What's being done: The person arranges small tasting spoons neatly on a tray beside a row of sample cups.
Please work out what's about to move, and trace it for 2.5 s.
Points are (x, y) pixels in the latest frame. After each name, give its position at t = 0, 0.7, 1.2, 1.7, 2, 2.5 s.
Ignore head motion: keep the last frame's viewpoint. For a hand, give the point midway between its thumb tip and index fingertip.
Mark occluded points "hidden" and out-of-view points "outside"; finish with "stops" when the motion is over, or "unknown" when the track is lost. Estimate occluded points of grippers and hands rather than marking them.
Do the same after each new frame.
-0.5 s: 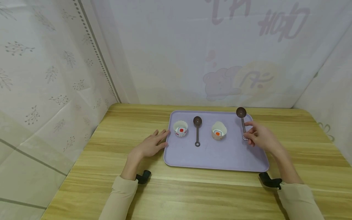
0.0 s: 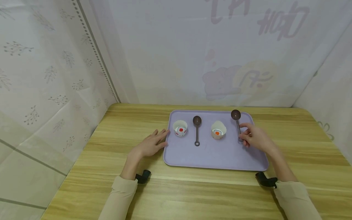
right hand: (236, 132) (232, 135) stops

